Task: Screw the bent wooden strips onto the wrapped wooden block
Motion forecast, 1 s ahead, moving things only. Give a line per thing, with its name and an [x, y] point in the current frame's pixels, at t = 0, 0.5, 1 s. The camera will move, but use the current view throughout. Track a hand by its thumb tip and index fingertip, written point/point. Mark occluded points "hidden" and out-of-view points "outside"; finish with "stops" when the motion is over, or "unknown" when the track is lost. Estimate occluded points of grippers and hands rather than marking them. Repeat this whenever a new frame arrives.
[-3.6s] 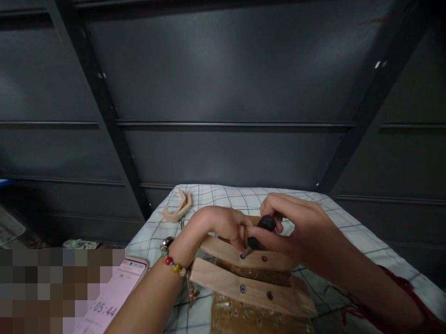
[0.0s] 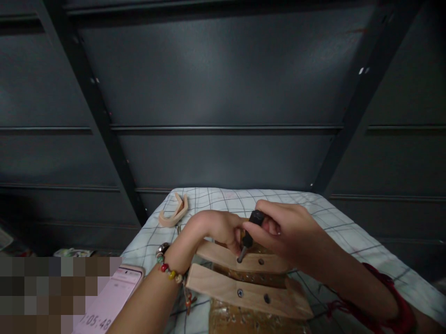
right hand: [245, 223]/[258, 232] [262, 224]/[248, 230] [254, 231]/[251, 229]

